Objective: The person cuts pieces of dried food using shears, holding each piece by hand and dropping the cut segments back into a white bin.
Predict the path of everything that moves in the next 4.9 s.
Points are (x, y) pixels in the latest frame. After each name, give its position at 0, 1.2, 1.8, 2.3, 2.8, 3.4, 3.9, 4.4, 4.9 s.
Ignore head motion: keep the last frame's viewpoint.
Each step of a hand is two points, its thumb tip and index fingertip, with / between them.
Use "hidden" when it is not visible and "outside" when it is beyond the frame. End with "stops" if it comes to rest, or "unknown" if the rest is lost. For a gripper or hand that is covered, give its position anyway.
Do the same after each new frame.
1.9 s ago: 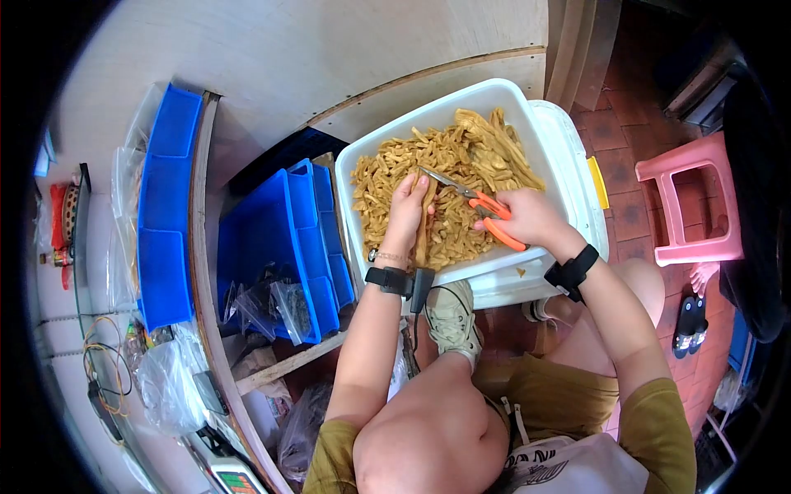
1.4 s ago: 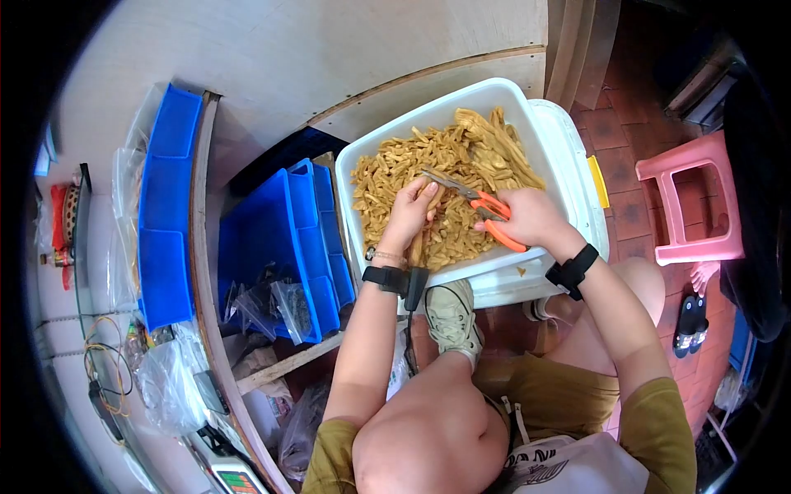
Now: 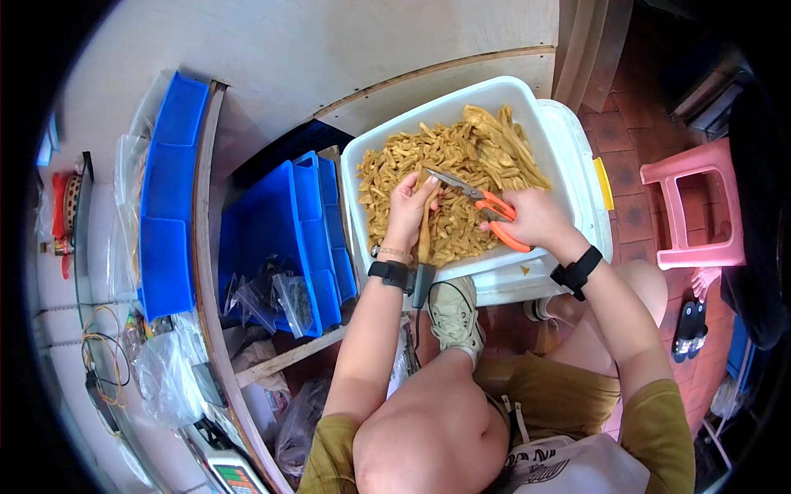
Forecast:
left hand: (435, 176)/(438, 174) (428, 175)/(433, 172) (437, 181)/(439, 175) (447, 186)/(449, 180) (440, 178)/(446, 180) (442, 184)/(443, 179) (415, 173)/(419, 164) (424, 175)/(418, 167) (428, 179)/(423, 170)

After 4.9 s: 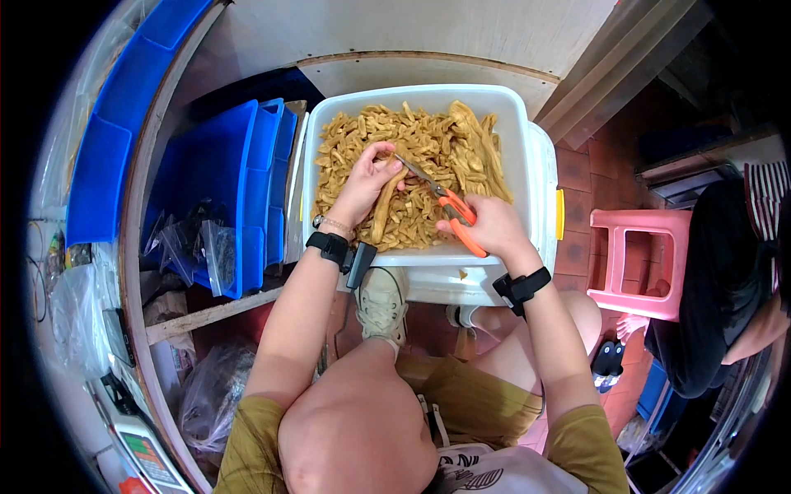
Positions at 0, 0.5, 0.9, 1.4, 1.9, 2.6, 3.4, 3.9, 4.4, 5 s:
orange-handled shears: (445, 198) (448, 196) (448, 196) (455, 183) (449, 196) (446, 194) (445, 198) (446, 199) (447, 199) (462, 182)
long dried tofu stick: (384, 198) (384, 196) (387, 197) (394, 182) (391, 195) (387, 187) (385, 194) (385, 199) (385, 196) (385, 191)
left hand: (400, 158)/(396, 148) (401, 159)/(392, 153) (407, 163)/(400, 158) (400, 155)/(406, 158) (411, 171)/(416, 178) (387, 151)/(397, 148) (401, 159)/(407, 164) (405, 164)/(411, 169) (402, 162)/(408, 167) (396, 160)/(404, 162)
right hand: (439, 225)/(473, 218) (442, 222)/(475, 215) (445, 221)/(475, 216) (451, 206)/(479, 207) (442, 216)/(472, 216) (443, 217)/(470, 213) (442, 223)/(472, 217) (442, 223)/(473, 219) (442, 221)/(475, 221) (449, 203)/(479, 210)

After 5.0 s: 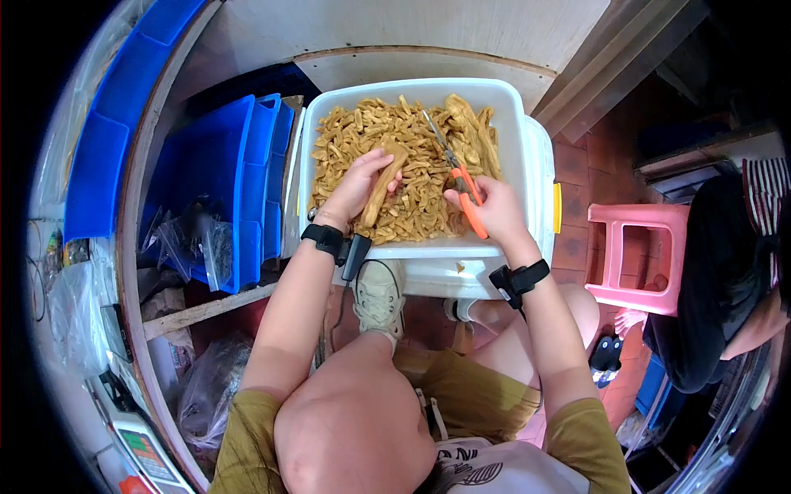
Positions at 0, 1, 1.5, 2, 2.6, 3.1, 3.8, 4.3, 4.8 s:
orange-handled shears: (459, 174) (443, 192) (443, 192) (444, 191) (453, 181) (442, 191) stops
left hand: (392, 153)/(400, 155) (390, 150)/(399, 149) (401, 162)/(407, 161) (408, 168)/(412, 171) (389, 155)/(397, 153) (387, 154)/(393, 143) (393, 153)/(399, 146) (404, 166)/(409, 163) (408, 176)/(411, 175)
right hand: (446, 195)/(476, 203) (438, 216)/(472, 215) (439, 215)/(472, 208) (438, 212)/(471, 205) (446, 203)/(473, 206) (436, 216)/(468, 205) (439, 215)/(472, 214) (440, 216)/(472, 217) (439, 214)/(470, 222)

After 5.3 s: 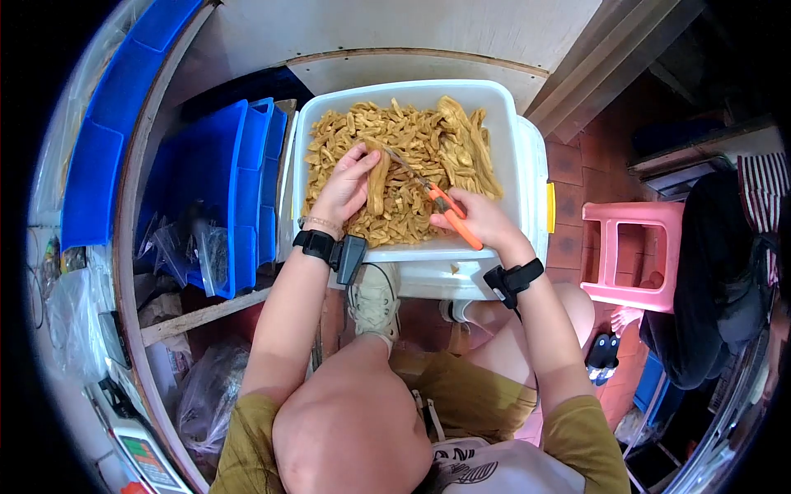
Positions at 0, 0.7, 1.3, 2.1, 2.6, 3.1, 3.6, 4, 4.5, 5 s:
long dried tofu stick: (377, 177) (379, 177) (383, 186) (393, 188) (392, 187) (389, 181) (389, 190) (380, 175) stops
left hand: (378, 148)/(383, 141) (386, 155)/(393, 156) (399, 168)/(404, 166) (406, 174)/(411, 177) (403, 169)/(408, 172) (396, 164)/(403, 168) (402, 173)/(406, 179) (383, 153)/(392, 155) (391, 161)/(399, 165) (387, 160)/(395, 167)

